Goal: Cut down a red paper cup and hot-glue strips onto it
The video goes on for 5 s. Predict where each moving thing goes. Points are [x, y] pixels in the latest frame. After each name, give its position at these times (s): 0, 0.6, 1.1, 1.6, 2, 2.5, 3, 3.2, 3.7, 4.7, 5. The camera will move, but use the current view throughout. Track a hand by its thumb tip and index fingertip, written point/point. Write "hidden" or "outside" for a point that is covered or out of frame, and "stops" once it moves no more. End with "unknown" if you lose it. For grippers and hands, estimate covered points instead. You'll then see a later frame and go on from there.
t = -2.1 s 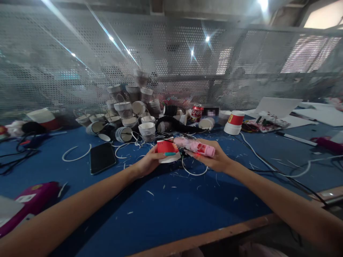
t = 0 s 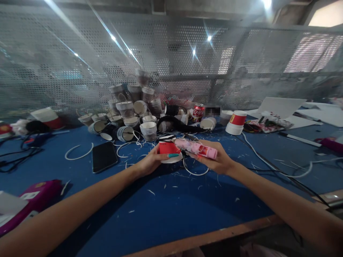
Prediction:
pink hot glue gun: [196, 148] [198, 146] [198, 144] [199, 146] [195, 150] [198, 146] [208, 140] [207, 146] [217, 151] stops
right hand: [194, 156]/[200, 157] [195, 154]/[203, 156] [196, 152]/[200, 154] [195, 154]/[195, 155] [193, 157]/[200, 159] [196, 153]/[199, 155] [210, 146]/[213, 145] [207, 148]/[208, 138] [195, 167]/[178, 154] [199, 162]/[192, 151] [200, 155]/[198, 144]

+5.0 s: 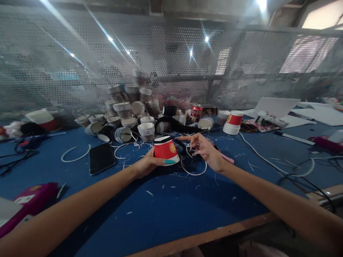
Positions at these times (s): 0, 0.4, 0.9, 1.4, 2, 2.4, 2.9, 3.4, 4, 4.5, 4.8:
pink hot glue gun: [219, 153] [219, 153] [205, 144] [205, 143] [201, 144] [194, 152] [193, 152] [196, 150] [195, 145] [204, 147] [213, 148]
white paper cup rim ring: [196, 153] [196, 153] [196, 153] [206, 147] [197, 155] [190, 162] [190, 162] [192, 160] [193, 154] [201, 149] [184, 154]
left hand: [167, 163]/[174, 147] [168, 159]/[172, 143] [169, 153]/[167, 141] [168, 155]/[167, 142] [167, 154]/[170, 145] [170, 156]/[170, 147] [170, 156]/[169, 147] [168, 156]/[170, 146] [167, 156]/[170, 145] [164, 149]/[166, 141] [169, 152]/[169, 143]
right hand: [198, 155]/[196, 145] [193, 165]/[187, 154] [203, 149]/[205, 140] [209, 147]/[216, 139] [196, 152]/[201, 155] [192, 159]/[197, 161] [192, 159]/[200, 160] [193, 156]/[200, 159] [194, 151]/[201, 154] [213, 142]/[210, 138] [202, 163]/[185, 147]

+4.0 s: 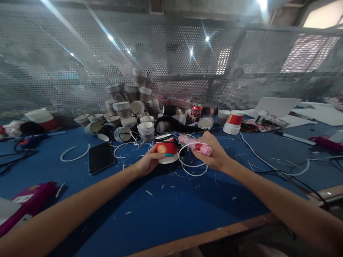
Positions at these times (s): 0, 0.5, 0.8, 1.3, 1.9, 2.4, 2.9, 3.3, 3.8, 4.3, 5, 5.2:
pink hot glue gun: [195, 145] [204, 147] [213, 148] [213, 148] [213, 148] [213, 148] [205, 149] [208, 125] [197, 140] [193, 142] [196, 137] [204, 134]
white paper cup rim ring: [192, 154] [201, 148] [184, 153] stops
left hand: [167, 156]/[169, 145] [164, 148]/[165, 141] [169, 152]/[169, 143] [169, 154]/[169, 142] [166, 154]/[172, 142] [165, 155]/[169, 142] [165, 152]/[167, 141] [167, 154]/[169, 143] [166, 154]/[170, 144] [168, 155]/[171, 145] [165, 155]/[171, 143] [163, 151]/[167, 142]
right hand: [194, 151]/[201, 153] [213, 142]/[210, 137] [202, 163]/[184, 147] [199, 161]/[187, 145] [195, 168]/[186, 153] [200, 146]/[199, 136] [208, 156]/[211, 145] [207, 133]/[209, 130] [192, 149]/[189, 146] [189, 151]/[185, 146] [195, 142]/[196, 143] [210, 143]/[211, 136]

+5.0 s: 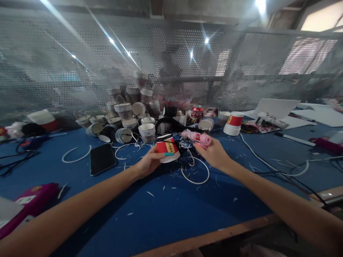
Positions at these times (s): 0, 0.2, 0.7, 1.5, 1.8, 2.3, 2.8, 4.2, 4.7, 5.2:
pink hot glue gun: [197, 138] [205, 136] [216, 147] [216, 147] [216, 147] [216, 147] [216, 147] [210, 134] [196, 146] [193, 148]
left hand: [166, 156]/[172, 144] [164, 152]/[168, 144] [162, 153]/[169, 145] [160, 149]/[165, 142] [164, 151]/[168, 142] [166, 153]/[169, 142] [166, 154]/[170, 143] [167, 156]/[169, 144] [168, 156]/[170, 144] [170, 158]/[170, 147]
right hand: [196, 144]/[197, 144] [210, 144]/[211, 138] [186, 148]/[180, 140] [228, 123]/[224, 118] [186, 155]/[175, 147] [187, 155]/[180, 145] [186, 159]/[181, 153] [209, 137]/[212, 137] [191, 153]/[195, 158] [188, 155]/[196, 161]

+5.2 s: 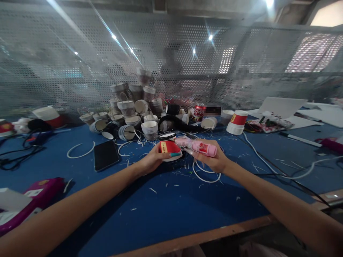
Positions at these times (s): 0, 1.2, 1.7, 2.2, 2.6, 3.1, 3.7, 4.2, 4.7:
pink hot glue gun: [197, 146] [204, 147] [217, 149] [217, 149] [217, 149] [217, 149] [217, 149] [204, 147] [206, 126]
right hand: [191, 153]/[199, 159] [209, 148]/[210, 139] [199, 171]/[178, 159] [199, 157]/[191, 144] [196, 165]/[187, 155] [195, 170]/[181, 158] [203, 145]/[204, 138] [209, 152]/[211, 144] [208, 132]/[208, 125]

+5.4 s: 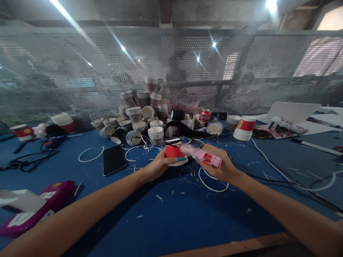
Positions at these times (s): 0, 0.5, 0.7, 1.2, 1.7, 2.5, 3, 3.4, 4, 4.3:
pink hot glue gun: [202, 155] [201, 155] [202, 154] [203, 150] [203, 146] [226, 154] stops
right hand: [199, 160]/[203, 162] [199, 160]/[207, 163] [199, 159]/[208, 162] [201, 156]/[210, 159] [206, 150]/[207, 150] [201, 171]/[190, 164] [202, 165]/[197, 154] [203, 167]/[200, 157] [209, 159]/[206, 149] [207, 158]/[208, 150]

